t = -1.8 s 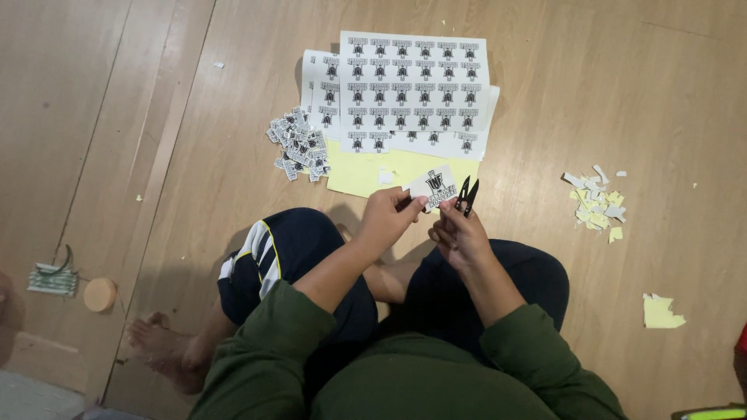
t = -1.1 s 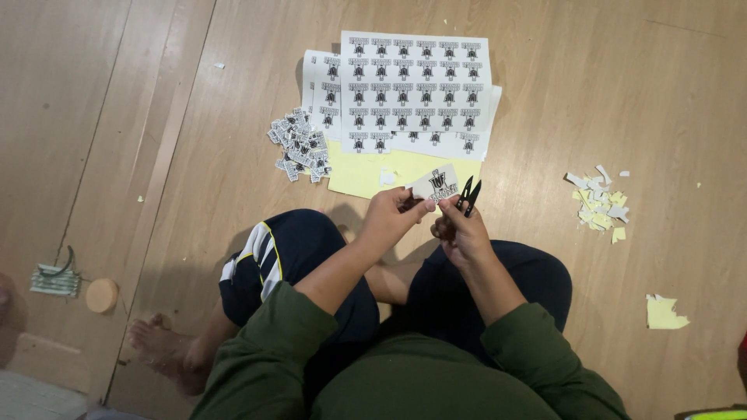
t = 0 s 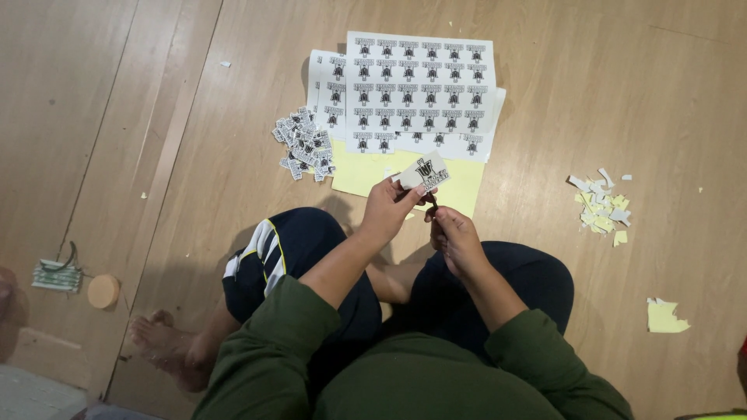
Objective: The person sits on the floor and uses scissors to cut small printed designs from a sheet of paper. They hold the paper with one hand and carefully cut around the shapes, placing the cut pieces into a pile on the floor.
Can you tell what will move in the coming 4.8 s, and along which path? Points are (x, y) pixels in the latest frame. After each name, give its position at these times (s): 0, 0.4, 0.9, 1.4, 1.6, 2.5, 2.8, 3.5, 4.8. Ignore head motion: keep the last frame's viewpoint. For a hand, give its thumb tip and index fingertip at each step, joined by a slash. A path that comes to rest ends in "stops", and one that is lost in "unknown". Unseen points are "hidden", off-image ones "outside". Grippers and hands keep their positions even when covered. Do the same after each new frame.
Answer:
small black thread snips: (433, 204) (433, 204) (432, 204) (431, 204) (433, 204) (440, 209) (443, 214) (442, 223) hidden
small white paper piece with a black printed design: (425, 174) (425, 174) (424, 175) (423, 175) (425, 175) (431, 178) (418, 193) (415, 204) (427, 211)
left hand: (426, 189)/(422, 181) (428, 189)/(423, 182) (424, 189)/(421, 184) (425, 189)/(422, 182) (426, 191)/(423, 185) (414, 177)/(407, 167) (415, 201)/(412, 197) (428, 213)/(413, 217) (444, 208)/(430, 206)

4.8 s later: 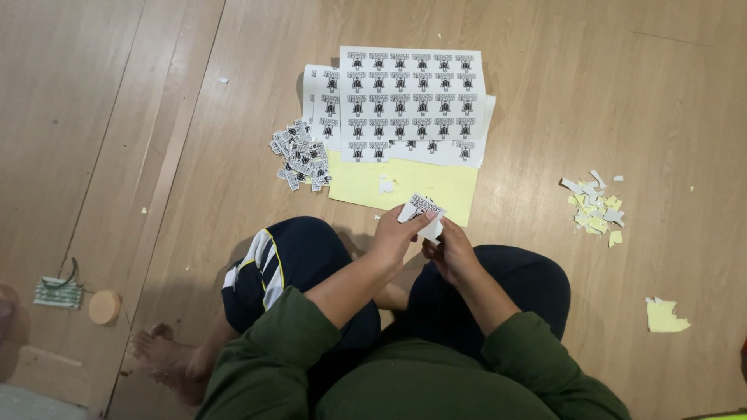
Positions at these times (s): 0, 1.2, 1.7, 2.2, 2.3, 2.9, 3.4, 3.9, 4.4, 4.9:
small white paper piece with a black printed design: (421, 216) (422, 196) (417, 194) stops
left hand: (437, 213)/(424, 212) (431, 201)/(421, 207) (427, 198)/(416, 202) (425, 197)/(416, 201) (425, 197)/(416, 201) (426, 200)/(417, 204) (426, 202)/(417, 205) (424, 202)/(415, 203) (419, 198)/(411, 201) (419, 198)/(413, 200)
right hand: (436, 214)/(422, 224) (443, 224)/(427, 233) stops

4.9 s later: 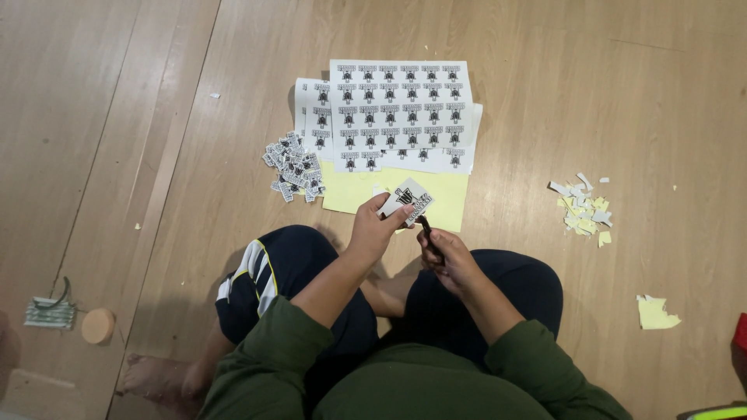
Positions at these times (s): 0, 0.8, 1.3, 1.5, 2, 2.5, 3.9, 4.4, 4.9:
small black thread snips: (426, 230) (433, 228) (433, 236) (432, 237) (437, 248) hidden (451, 213) (438, 216) (424, 224)
small white paper piece with a black printed design: (407, 201) (408, 214) (406, 222) (406, 223) (413, 228) (420, 231) (417, 221) (410, 208) (398, 201)
left hand: (411, 206)/(405, 208) (419, 215)/(410, 204) (418, 224)/(413, 218) (418, 223)/(413, 217) (421, 229)/(416, 231) (425, 223)/(420, 226) (430, 225)/(416, 225) (415, 213)/(411, 218) (405, 204)/(399, 206)
right hand: (430, 230)/(422, 244) (436, 224)/(426, 238) (434, 233)/(426, 248) (434, 233)/(427, 249) (433, 232)/(427, 244) (424, 235)/(422, 240) (432, 218)/(437, 231) (424, 218)/(421, 226) (429, 228)/(418, 240)

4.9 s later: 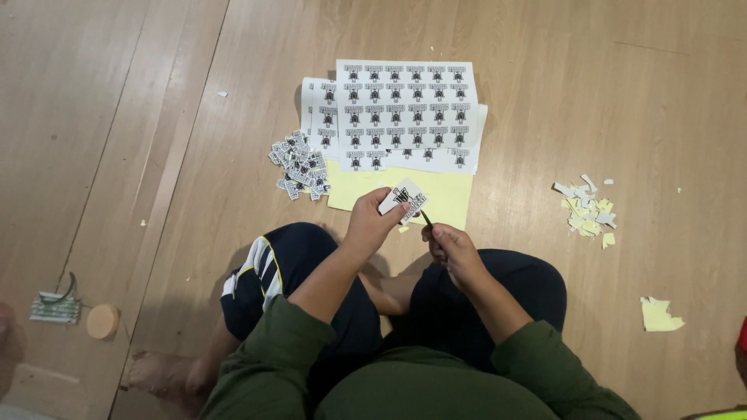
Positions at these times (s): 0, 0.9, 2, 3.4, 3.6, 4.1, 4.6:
small white paper piece with a black printed design: (404, 199) (407, 201) (408, 201) (425, 229) stops
left hand: (411, 203)/(405, 204) (412, 207)/(407, 206) (412, 206)/(408, 204) (436, 228)/(431, 232) stops

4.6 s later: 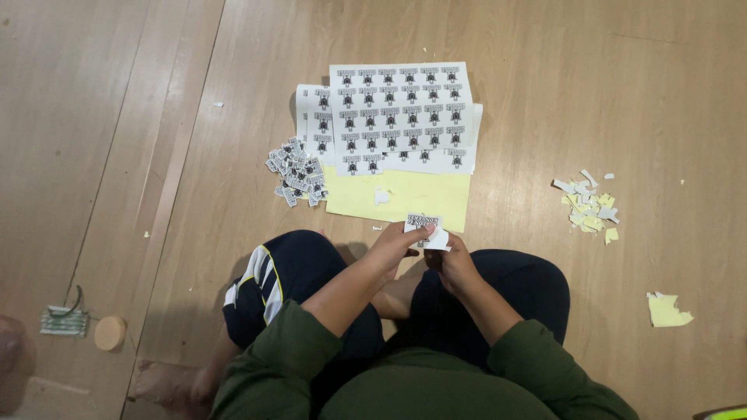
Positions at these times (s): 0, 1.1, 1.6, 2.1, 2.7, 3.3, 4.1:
small black thread snips: hidden (457, 213) (474, 214) (473, 210) (477, 201) (439, 195) (439, 193)
small white paper piece with a black printed design: (426, 231) (421, 237) (446, 224) (443, 241) (452, 227) (410, 218) (411, 209)
left hand: (437, 226)/(431, 232) (431, 246)/(422, 237) (446, 240)/(437, 228) (454, 245)/(438, 248) (451, 230)/(453, 217) (413, 233)/(407, 224) (414, 219)/(412, 218)
right hand: (426, 232)/(424, 242) (437, 222)/(432, 215) (453, 223)/(456, 220) (456, 219)/(458, 217) (459, 208)/(461, 204) (418, 205)/(423, 203) (421, 203)/(425, 204)

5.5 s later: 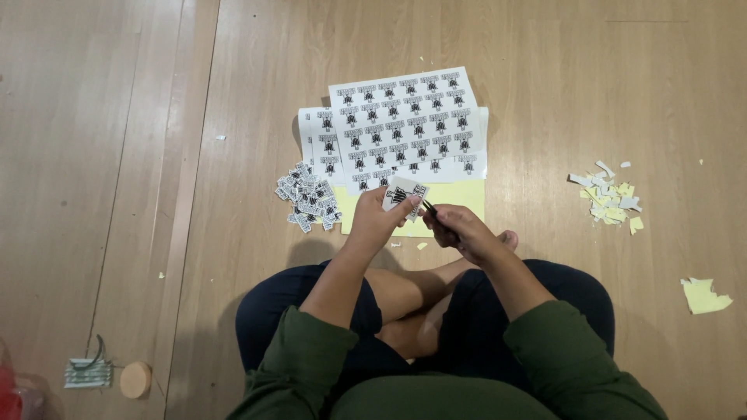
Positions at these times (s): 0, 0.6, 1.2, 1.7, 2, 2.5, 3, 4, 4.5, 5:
small black thread snips: (431, 210) (428, 212) (428, 214) (430, 215) (430, 215) (429, 215) (447, 216) (444, 217) (445, 229) (452, 233)
small white paper piece with a black printed design: (405, 195) (402, 195) (403, 198) (405, 199) (404, 199) (405, 199) (418, 203) (416, 205) (424, 238) (429, 229)
left hand: (414, 197)/(404, 208) (414, 197)/(405, 211) (415, 200)/(409, 212) (415, 200)/(409, 212) (418, 201)/(411, 212) (418, 199)/(413, 210) (424, 214)/(421, 220) (423, 198)/(411, 183) (415, 237)/(409, 243) (417, 215)/(420, 220)
right hand: (437, 210)/(428, 227) (432, 213)/(431, 232) (431, 214)/(432, 234) (433, 214)/(434, 235) (433, 215)/(435, 236) (434, 215)/(435, 236) (448, 208)/(445, 230) (445, 210)/(442, 230) (443, 225)/(454, 245) (443, 222)/(437, 232)

